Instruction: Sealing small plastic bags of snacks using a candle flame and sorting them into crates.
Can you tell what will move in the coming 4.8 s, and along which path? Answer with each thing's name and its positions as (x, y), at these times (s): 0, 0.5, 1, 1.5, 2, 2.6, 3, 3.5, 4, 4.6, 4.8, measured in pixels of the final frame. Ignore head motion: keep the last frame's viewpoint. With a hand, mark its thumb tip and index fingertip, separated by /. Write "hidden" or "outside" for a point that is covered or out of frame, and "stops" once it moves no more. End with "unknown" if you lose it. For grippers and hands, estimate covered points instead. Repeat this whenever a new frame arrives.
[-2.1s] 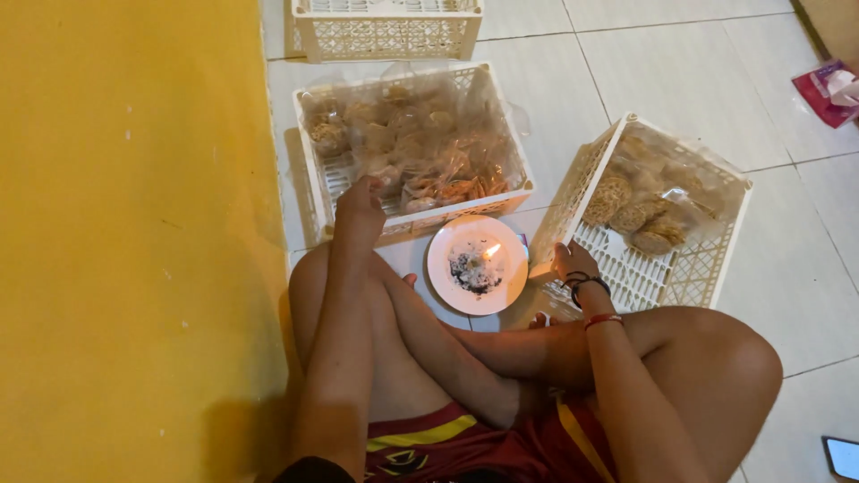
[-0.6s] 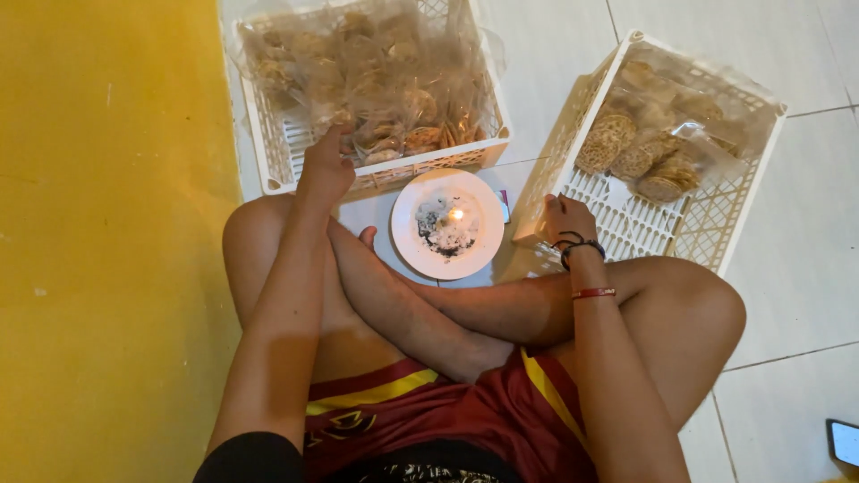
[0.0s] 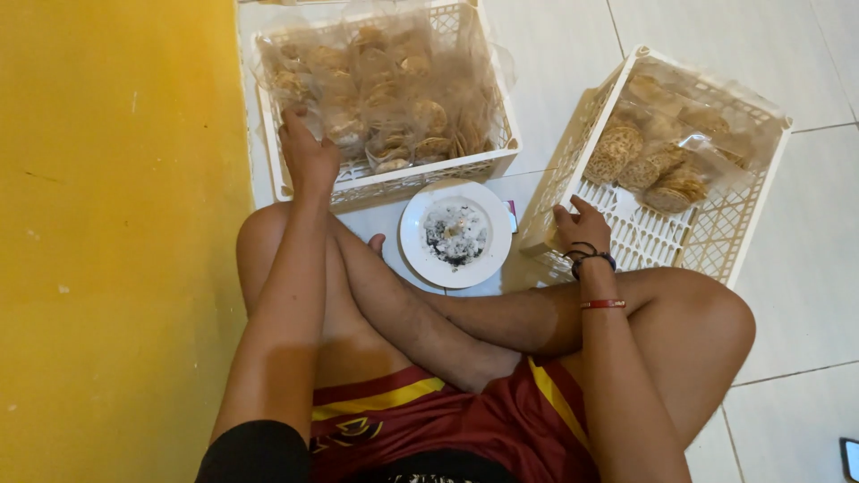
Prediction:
white crate full of snack bags: (385, 101) (385, 101) (385, 101) (379, 110) (379, 108) (382, 121) (382, 121) (382, 121) (382, 121) (369, 112) (371, 115)
white crate half filled with snack bags: (667, 174) (663, 168) (657, 164) (640, 135) (621, 130) (618, 153) stops
left hand: (325, 141)/(306, 113) (326, 140)/(280, 90) (339, 174)/(335, 172) (366, 197)/(351, 199) (363, 193)/(349, 196) (389, 235)/(380, 239) (398, 247)/(391, 246) (399, 244)/(398, 227) (399, 238)/(401, 231) stops
right hand: (556, 209)/(572, 202) (549, 203)/(551, 183) (555, 211)/(582, 180) (560, 208)/(573, 171) (564, 222)/(568, 183) (517, 237)/(509, 223) (508, 252)/(504, 231) (501, 247)/(499, 219) (513, 204)/(521, 165) (502, 171)/(502, 136) (523, 192)/(516, 163)

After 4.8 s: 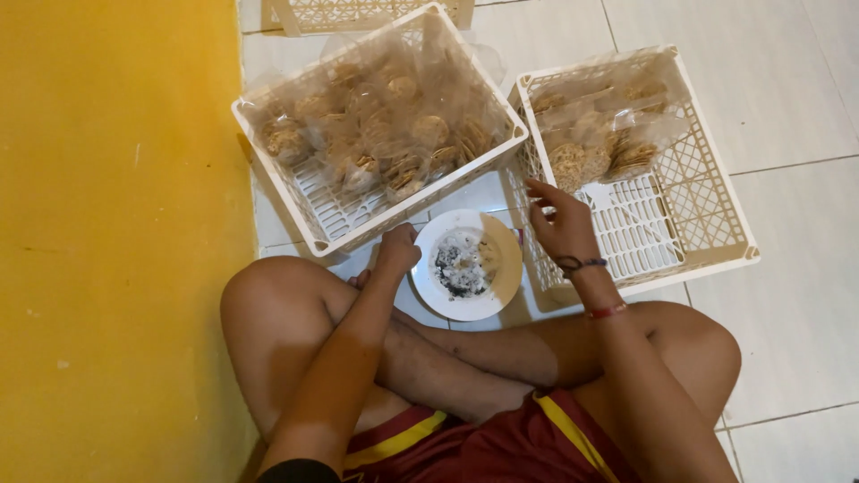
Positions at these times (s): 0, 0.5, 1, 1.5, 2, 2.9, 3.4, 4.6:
left hand: (410, 247)/(415, 243) (372, 228)/(349, 209) (382, 232)/(370, 235) (402, 229)/(387, 240) (422, 225)/(405, 242) (431, 240)/(411, 229) stops
right hand: (535, 210)/(527, 181) (561, 276)/(571, 242) (559, 272)/(570, 236) (565, 278)/(572, 242) (553, 284)/(564, 245) (532, 259)/(523, 244) (499, 228)/(503, 232) (496, 220)/(490, 212)

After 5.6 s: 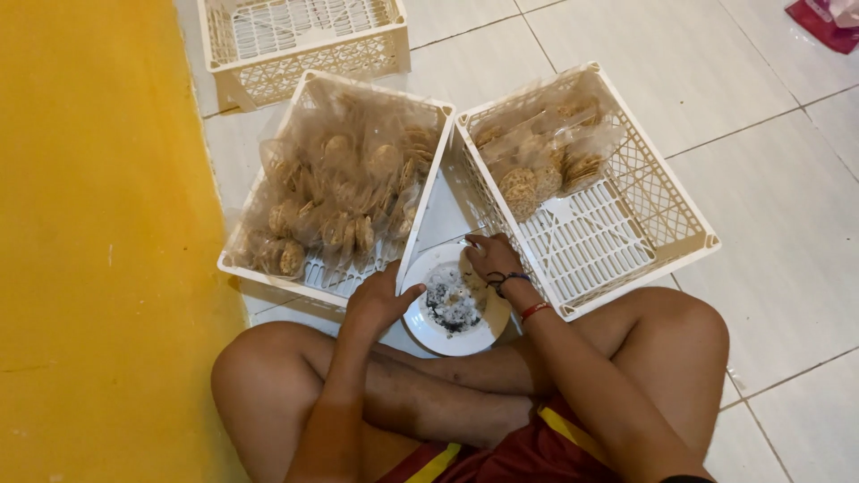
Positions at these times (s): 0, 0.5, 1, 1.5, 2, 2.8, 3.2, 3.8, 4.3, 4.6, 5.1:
pink and silver lighter: (497, 231) (497, 231) (497, 231) (497, 231) (497, 231) (497, 231) (497, 231) (466, 238) (463, 226) (461, 222) (512, 265)
left hand: (421, 283)/(399, 268) (423, 279)/(399, 266) (429, 277)/(402, 265) (412, 281)/(395, 280) (413, 280)/(399, 275) (414, 278)/(399, 269) (418, 276)/(392, 264) (397, 276)/(389, 262) (402, 273)/(390, 258) (401, 274)/(388, 258) (409, 269)/(407, 255)
right hand: (468, 249)/(467, 239) (459, 231)/(464, 233) (453, 236)/(462, 233) (453, 240)/(462, 250) (455, 240)/(465, 250) (464, 228)/(465, 253) (467, 237)/(462, 227) (482, 242)/(476, 229) (469, 236)/(478, 227) (466, 223)/(470, 218) (506, 267)/(514, 254)

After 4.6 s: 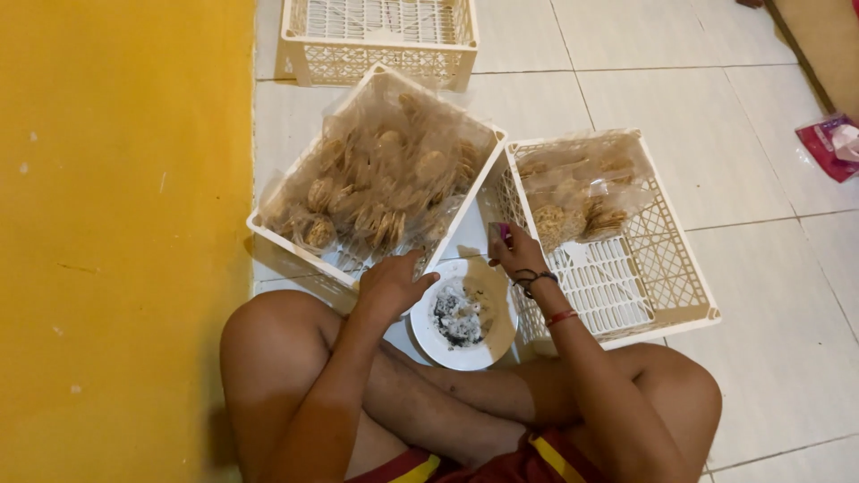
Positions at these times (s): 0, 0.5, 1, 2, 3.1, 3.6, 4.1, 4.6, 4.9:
pink and silver lighter: (501, 237) (540, 287) (522, 306) (489, 336) (475, 329) (474, 327) stops
left hand: (432, 273)/(418, 255) (445, 270)/(442, 256) (464, 268)/(465, 265) (450, 275)/(463, 265) (432, 274)/(447, 260) (429, 274)/(445, 259) (427, 271)/(446, 259) (428, 276)/(449, 270) (431, 278)/(449, 267)
right hand: (494, 241)/(497, 237) (533, 289)/(540, 280) (520, 304)/(516, 297) (507, 307)/(476, 328) (489, 304)/(478, 321) (490, 304)/(480, 316) stops

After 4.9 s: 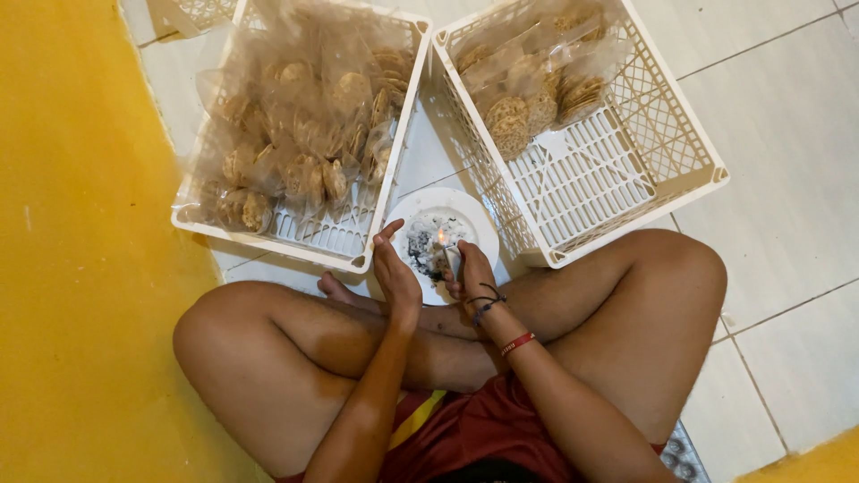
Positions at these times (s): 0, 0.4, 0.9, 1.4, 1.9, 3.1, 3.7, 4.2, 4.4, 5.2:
white plate with candle: (440, 244) (440, 244) (440, 244) (440, 240) (446, 227) stops
pink and silver lighter: (452, 262) (459, 261) (501, 235) (494, 234) (506, 233) (467, 199) (461, 200) stops
left hand: (376, 236)/(400, 217) (375, 234)/(400, 216) (397, 243)/(384, 244) (396, 233)/(381, 244) (402, 238)/(388, 242) (433, 261)/(419, 251) (356, 241)/(357, 227) (278, 201)/(278, 190) (273, 204)/(270, 192) (226, 263)/(207, 227)
right hand: (463, 242)/(456, 249) (473, 238)/(459, 250) (480, 240)/(480, 235) (479, 239)/(484, 253) (493, 232)/(493, 234) (480, 210)/(479, 188) (485, 225)/(482, 198) (481, 223)/(478, 205) (479, 235)/(475, 216) (397, 374)/(387, 366)

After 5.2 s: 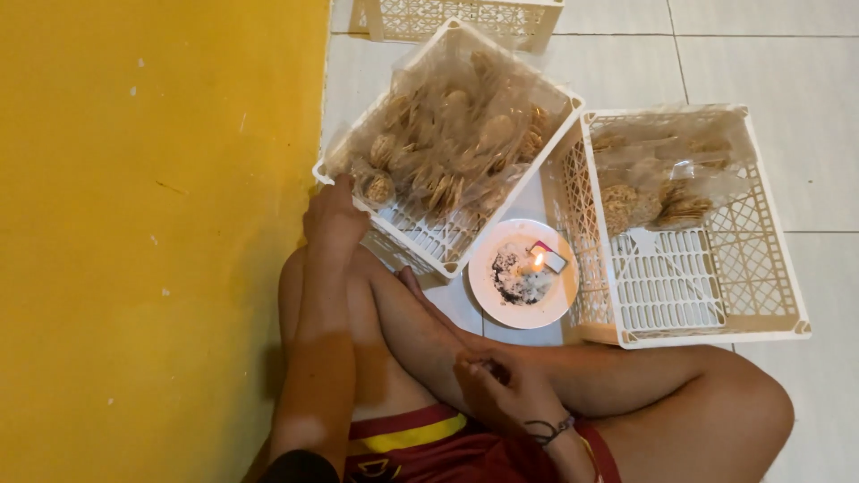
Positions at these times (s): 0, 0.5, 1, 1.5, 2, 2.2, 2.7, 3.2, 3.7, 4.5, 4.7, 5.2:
clear bag of round crackers: (374, 188) (374, 182) (374, 181) (470, 305) (522, 390) (520, 391) (539, 389) (533, 361) (523, 316) (520, 319) (507, 311) (505, 310)
left hand: (355, 220)/(351, 185) (361, 185)/(361, 183) (348, 175)/(356, 181) (421, 241)/(426, 233) (528, 345)/(531, 326) (522, 344)/(528, 351) (548, 365)/(553, 338) (542, 355)/(547, 334) (533, 340)/(524, 299) (526, 335)/(517, 303) (535, 338)/(529, 307) (523, 335)/(513, 305)
right hand: (477, 374)/(466, 364) (475, 347)/(467, 334) (487, 361)/(479, 348) (522, 351)/(530, 313) (542, 350)/(546, 345) (550, 351)/(553, 339) (560, 348)/(561, 344) (559, 366)/(558, 347) (566, 348)/(570, 346) (531, 343)/(538, 334) (541, 348)/(548, 346) (515, 351)/(517, 349)

